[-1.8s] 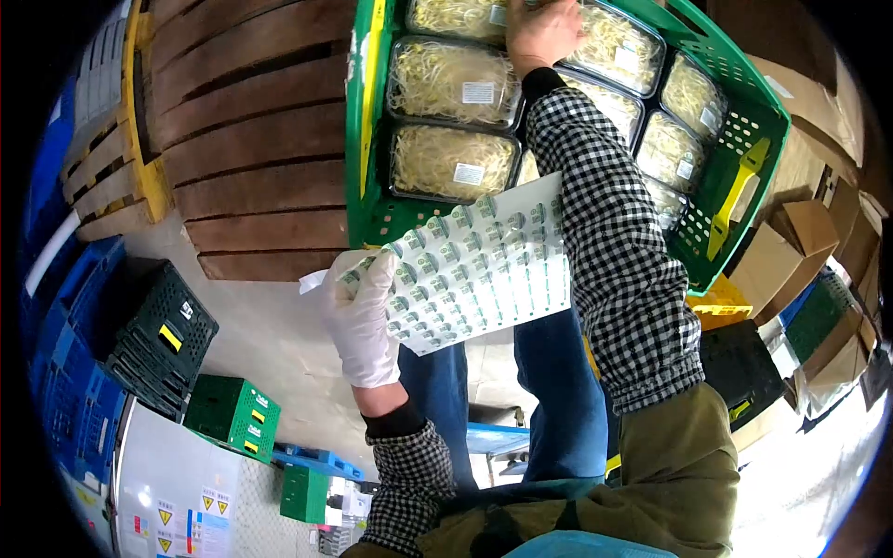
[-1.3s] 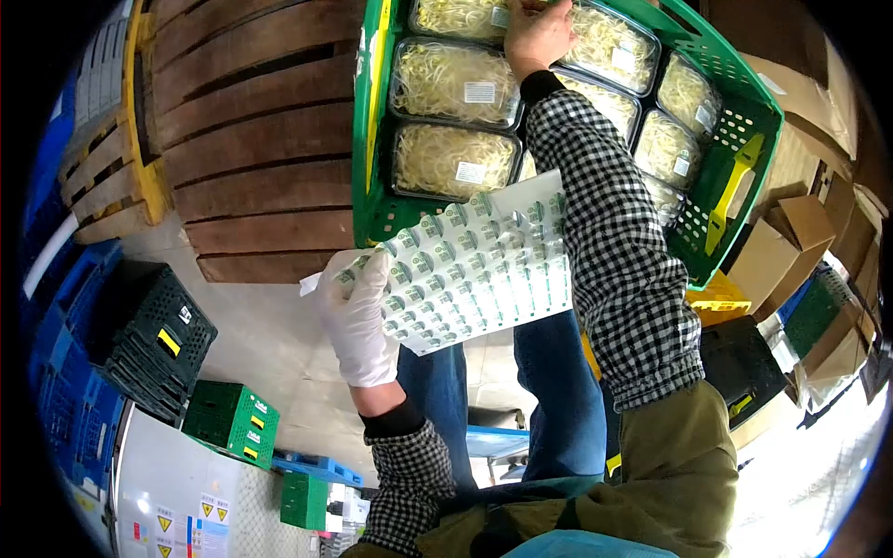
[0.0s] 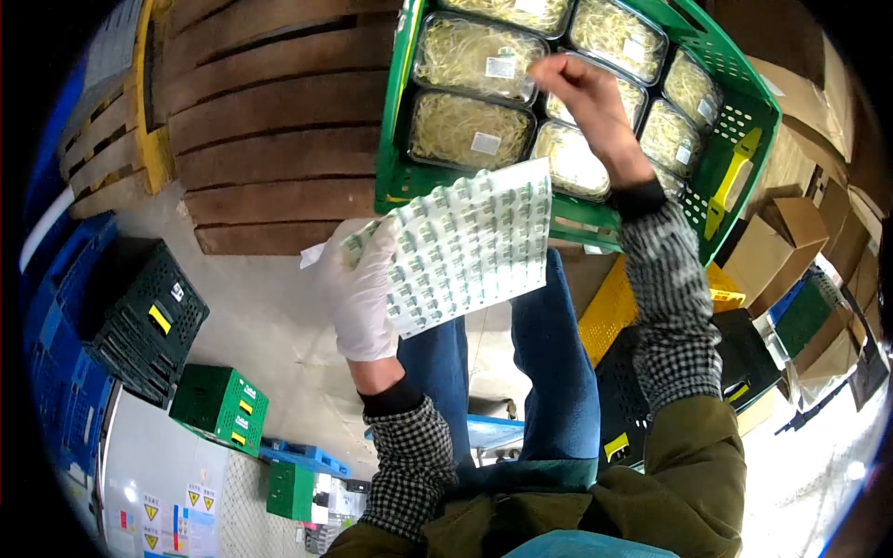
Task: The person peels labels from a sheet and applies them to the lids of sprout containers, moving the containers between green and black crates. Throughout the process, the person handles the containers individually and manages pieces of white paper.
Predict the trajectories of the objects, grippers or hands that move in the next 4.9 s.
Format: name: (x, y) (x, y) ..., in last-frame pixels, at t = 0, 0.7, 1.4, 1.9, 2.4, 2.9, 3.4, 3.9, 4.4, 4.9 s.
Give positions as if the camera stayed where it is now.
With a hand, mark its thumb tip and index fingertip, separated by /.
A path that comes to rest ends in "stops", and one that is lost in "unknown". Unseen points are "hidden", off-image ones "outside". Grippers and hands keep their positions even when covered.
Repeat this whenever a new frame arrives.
sheet of green stickers: (458, 248) (472, 295) (289, 199) (270, 122) stops
lidded sprout container: hidden hidden hidden hidden (718, 406) (720, 445) (765, 442) (650, 427) (600, 36) outside
lidded sprout container: hidden hidden hidden hidden (699, 417) (681, 465) (644, 465) (552, 453) (530, 144) (518, 60)
lidded sprout container: hidden hidden hidden hidden hidden hidden (732, 382) (707, 355) (739, 412) (748, 219)
lidded sprout container: hidden hidden hidden hidden hidden hidden (709, 384) (706, 402) (703, 418) (708, 295)
left hand: (388, 224)/(382, 226) (436, 275)/(427, 273) (222, 267)/(230, 253) (635, 361)/(655, 333) (693, 435)/(701, 419) (731, 477)/(734, 469) (744, 539)/(741, 537) (617, 523)/(598, 526) (589, 52)/(537, 42) outside
right hand: (537, 78)/(528, 75) (503, 132)/(508, 130) (519, 129)/(530, 126) (687, 454)/(687, 447) (670, 487)/(671, 485) (680, 478)/(680, 475) (710, 402)/(704, 400) (682, 370)/(692, 365) (721, 442)/(718, 441) (777, 278)/(767, 271)

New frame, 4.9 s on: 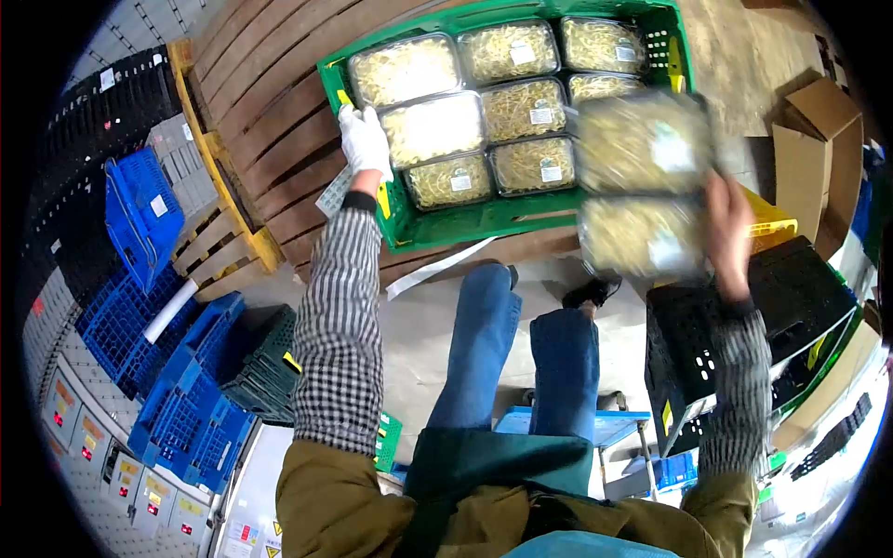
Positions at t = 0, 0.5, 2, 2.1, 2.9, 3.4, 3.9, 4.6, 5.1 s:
lidded sprout container: (642, 142) (503, 45) stops
lidded sprout container: (642, 234) (523, 111) stops
lidded sprout container: hidden hidden (773, 352) (775, 351) (781, 356) (769, 414) (761, 422) (776, 431) (783, 246)
lidded sprout container: hidden hidden (739, 364) (739, 364) (745, 353) (730, 424) (716, 437) (733, 443) (737, 321)
lidded sprout container: hidden hidden (739, 352) (746, 349) (765, 337) (766, 325) (772, 346) (780, 380) (633, 270)
left hand: (367, 108)/(355, 108) (457, 182)/(467, 169) (748, 365)/(749, 351) (751, 368)/(751, 354) (752, 370)/(746, 352) (758, 354)/(745, 345) (764, 366)/(761, 352) (774, 418)/(772, 417) (621, 382)/(599, 402)
right hand: (717, 183)/(716, 180) (590, 132)/(584, 117) (764, 383)/(767, 387) (766, 383)/(768, 386) (769, 387)/(765, 387) (768, 447)/(772, 445) (759, 445)/(766, 442) (771, 467)/(778, 465) (826, 339)/(840, 317)

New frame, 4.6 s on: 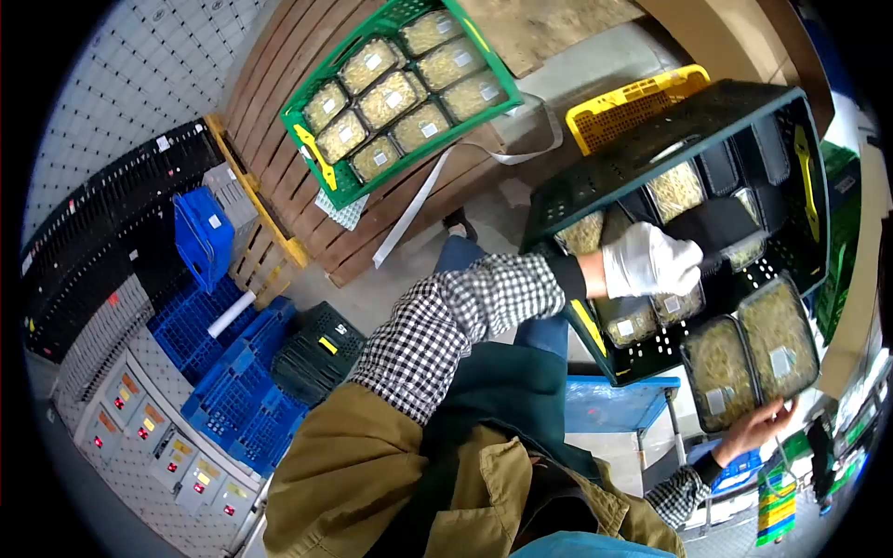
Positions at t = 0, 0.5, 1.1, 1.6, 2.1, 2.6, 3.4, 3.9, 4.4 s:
lidded sprout container: (777, 339) (519, 55) (418, 25) stops
lidded sprout container: (721, 372) (538, 153) (446, 59) stops
lidded sprout container: (712, 230) (315, 136) (302, 147) (300, 123) (351, 174) (365, 166) stops
lidded sprout container: hidden (342, 226) (336, 206) (334, 171) (412, 134) stops
lidded sprout container: hidden hidden hidden hidden hidden (583, 282) (701, 298) (371, 215) (307, 132)
lidded sprout container: hidden hidden hidden hidden hidden (630, 256) (532, 152) (482, 110) (456, 99)
left hand: (689, 269)/(676, 263) (290, 179)/(284, 191) (273, 175)/(278, 179) (278, 148)/(284, 149) (318, 178)/(321, 179) (361, 165)/(349, 145) (674, 307)/(671, 297) (312, 180)/(311, 164) (263, 130)/(270, 129)
right hand: (780, 402)/(797, 399) (517, 60)/(527, 28) (339, 194)/(334, 149) (327, 190)/(322, 150) (408, 107)/(419, 100) (419, 241)/(423, 220) (693, 333)/(699, 328) (523, 105)/(537, 79) (459, 105)/(463, 89)

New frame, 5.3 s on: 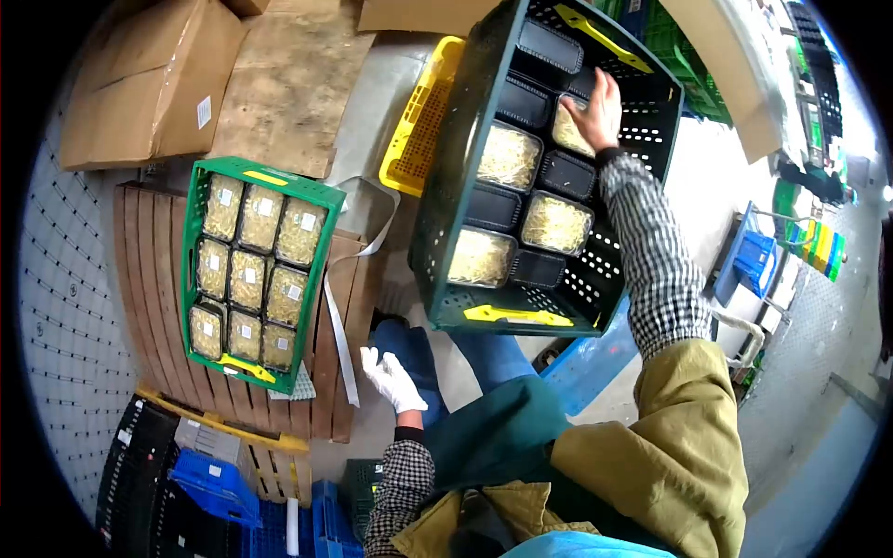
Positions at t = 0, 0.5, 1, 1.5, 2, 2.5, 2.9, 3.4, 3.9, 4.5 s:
lidded sprout container: (548, 49) (582, 97) (398, 321) (297, 361) (338, 322) (249, 355) (237, 345) stops
lidded sprout container: (572, 128) (572, 128) (572, 128) (588, 125) (571, 131) (653, 91) (297, 320) (269, 357) stops
left hand: (385, 357)/(364, 350) (425, 295)/(390, 279) (339, 342)/(354, 310) (287, 400)/(295, 382) (325, 368)/(329, 347) (251, 390)/(254, 377) (262, 363)/(262, 371) (281, 379)/(268, 375) (506, 289)/(504, 263) (474, 224)/(448, 204)
right hand: (564, 98)/(597, 70) (604, 105)/(602, 90) (542, 190)/(529, 206) (550, 96)/(559, 98) (556, 86)/(558, 92) (714, 147)/(719, 136) (295, 310)/(287, 296) (287, 367)/(279, 353) (592, 233)/(600, 216) (585, 186)/(588, 161)

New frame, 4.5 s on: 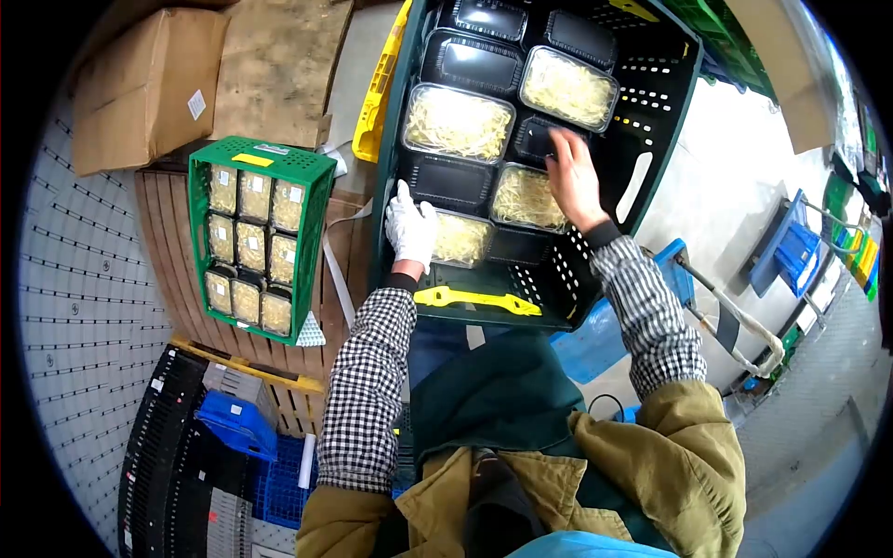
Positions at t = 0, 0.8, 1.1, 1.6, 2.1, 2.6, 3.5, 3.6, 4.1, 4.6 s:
lidded sprout container: (474, 63) (522, 51) (565, 96) (578, 108) (571, 134) (481, 83) (215, 247) stops
lidded sprout container: (451, 181) (451, 181) (464, 173) (462, 174) (462, 178) (319, 308) (242, 318) (232, 303) (242, 285) (240, 262)
left hand: (427, 203)/(402, 183) (429, 173)/(401, 158) (440, 148)/(423, 140) (438, 149)/(412, 151) (420, 165)/(417, 161) (322, 337)/(304, 323) (258, 357)/(255, 350) (250, 344)/(243, 335) (233, 315)/(233, 300) (276, 350)/(277, 339)
right hand: (555, 162)/(557, 133) (546, 66)/(546, 29) (602, 108)/(559, 105) (605, 147)/(607, 143) (617, 168)/(627, 158) (606, 126)/(609, 85) (235, 293)/(247, 278) (233, 282)/(238, 265) (265, 268)/(268, 244) (251, 254)/(254, 231)

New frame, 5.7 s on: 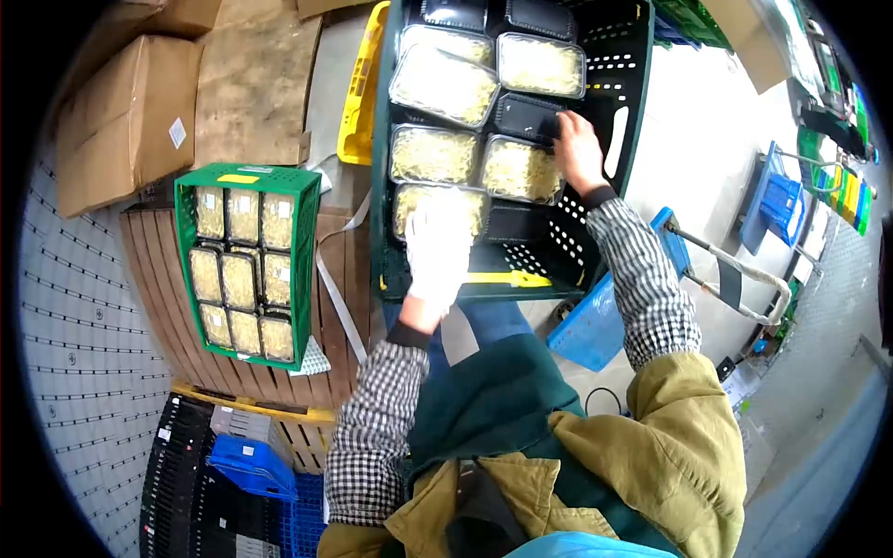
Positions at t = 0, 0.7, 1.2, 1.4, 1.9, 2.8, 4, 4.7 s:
lidded sprout container: (529, 117) (519, 115) (638, 205) (667, 223) (697, 216) (445, 267) (255, 368) (228, 300)
lidded sprout container: (518, 223) (518, 223) (518, 223) (518, 223) (518, 223) (535, 220) (214, 230) (189, 234)
left hand: (461, 224)/(455, 195) (434, 129)/(421, 116) (636, 228)/(616, 190) (671, 232)/(663, 214) (690, 238)/(690, 203) (446, 321)/(466, 291) (274, 393)/(249, 382) (244, 316)/(227, 300)
right hand: (564, 135)/(564, 113) (547, 138)/(540, 90) (666, 255)/(681, 205) (690, 268)/(706, 229) (707, 270)/(690, 253) (557, 255)/(557, 189) (230, 227)/(238, 231) (240, 232)/(245, 230)

